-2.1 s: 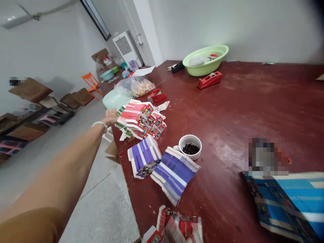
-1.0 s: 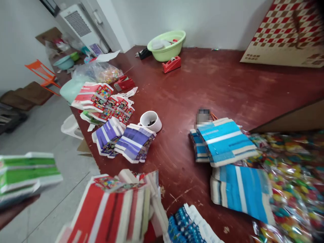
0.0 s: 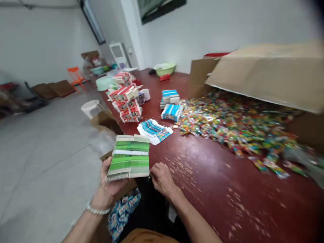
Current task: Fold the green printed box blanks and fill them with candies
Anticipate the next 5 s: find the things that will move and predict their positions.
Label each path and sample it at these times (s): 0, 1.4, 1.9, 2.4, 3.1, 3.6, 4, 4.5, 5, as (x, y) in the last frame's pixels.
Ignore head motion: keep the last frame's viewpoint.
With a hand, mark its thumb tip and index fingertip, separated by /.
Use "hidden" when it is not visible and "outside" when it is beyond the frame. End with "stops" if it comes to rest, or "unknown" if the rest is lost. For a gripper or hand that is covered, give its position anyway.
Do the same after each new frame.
bundle of green box blanks: (130, 158) hidden (177, 163) (179, 163) (180, 160) (186, 165) (187, 165) stops
red-handled scissors: hidden hidden hidden outside (185, 191) (194, 200) outside hidden hidden
white paper band: (130, 153) hidden (185, 163) (181, 161) (180, 158) (186, 164) (183, 166) stops

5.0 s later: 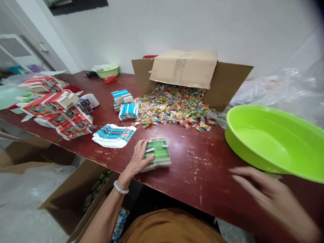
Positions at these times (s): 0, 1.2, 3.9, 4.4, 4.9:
bundle of green box blanks: (156, 153) (157, 159) (159, 153) (153, 149) (149, 146)
white paper band: (150, 150) hidden (197, 152) outside hidden
left hand: (152, 154)/(150, 141) (143, 153)/(143, 143) (183, 174)/(174, 150) unknown
right hand: (226, 173)/(224, 170) (170, 149)/(166, 145) (183, 142)/(177, 146) unknown

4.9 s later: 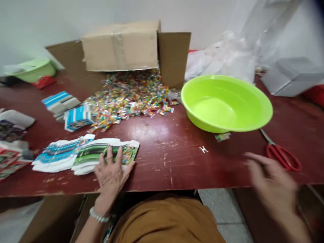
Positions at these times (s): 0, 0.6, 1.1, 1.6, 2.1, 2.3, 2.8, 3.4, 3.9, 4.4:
bundle of green box blanks: (105, 155) (100, 162) stops
green printed candy box: hidden (128, 158) (117, 175) (107, 204) (102, 196) (107, 194) (106, 221) (102, 186) (95, 179) (86, 188)
left hand: (129, 159)/(119, 148) (130, 163)/(115, 151) (113, 166)/(131, 174) (93, 193)/(123, 188) (80, 200)/(123, 174) (92, 200)/(127, 181) (110, 230)/(118, 207) (102, 197)/(113, 182) (92, 181)/(82, 168) (75, 182)/(80, 173)
right hand: (251, 163)/(247, 155) (131, 152)/(134, 150) (123, 160)/(128, 161) (114, 183)/(121, 178) (151, 156)/(149, 156) (122, 173)/(119, 171) (108, 216)/(111, 198) (108, 174)/(114, 154) (94, 169)/(102, 153) (81, 173)/(92, 161)

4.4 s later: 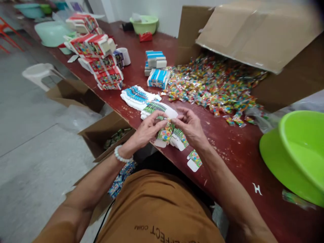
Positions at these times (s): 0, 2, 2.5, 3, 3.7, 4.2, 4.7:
green printed candy box: (165, 132) hidden (165, 147) (163, 149) (164, 149) (159, 149) hidden
small wrapped candy: hidden (210, 120) (172, 141) hidden hidden hidden hidden
right hand: (170, 120)/(173, 117) (207, 122)/(206, 121) (171, 142)/(172, 132) (173, 136)/(174, 129) (168, 140)/(169, 142) (161, 147)/(160, 140) (203, 150)/(207, 142)

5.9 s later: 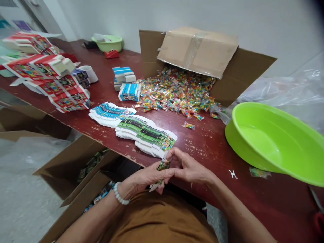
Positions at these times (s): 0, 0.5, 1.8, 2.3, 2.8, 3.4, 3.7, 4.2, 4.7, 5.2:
green printed candy box: (160, 172) (156, 162) (153, 166) (154, 166) (155, 166) (164, 169) (147, 186) (136, 169) (148, 162) (153, 164)
small wrapped candy: (189, 126) (189, 126) (189, 126) (189, 126) (189, 126) (189, 126) (188, 124) (180, 134) (186, 133) (158, 156)
left hand: (176, 173)/(170, 180) (169, 159)/(167, 162) (151, 148)/(161, 164) (153, 150)/(163, 155) (154, 149)/(163, 150) (160, 157)/(161, 150) (148, 186)/(147, 178) (141, 168)/(141, 163) (155, 162)/(153, 153) (159, 164)/(159, 151)
right hand: (167, 172)/(167, 165) (161, 157)/(159, 152) unknown

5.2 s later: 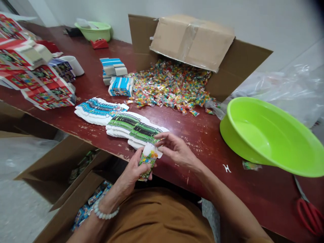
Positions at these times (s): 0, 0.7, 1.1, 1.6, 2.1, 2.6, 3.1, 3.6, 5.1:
green printed candy box: (147, 165) (144, 168) (143, 170) (110, 158) hidden hidden hidden hidden hidden
green printed candy box: hidden hidden hidden (159, 142) (163, 142) (163, 140) (157, 159) (151, 162) (151, 161)
left hand: (154, 163)/(153, 150) (147, 153)/(151, 150) (139, 147)/(153, 147) (104, 144)/(109, 139) (124, 146)/(117, 133) (152, 145)/(148, 133) (162, 162)/(161, 165) (153, 163)/(166, 164) (151, 156)/(147, 148)
right hand: (156, 152)/(154, 142) (147, 155)/(146, 149) (144, 155)/(143, 157) (152, 149)/(151, 138) (162, 141)/(171, 131) (174, 133)/(176, 136) (165, 140)/(166, 142) (157, 152)/(159, 141) (155, 149)/(156, 148)

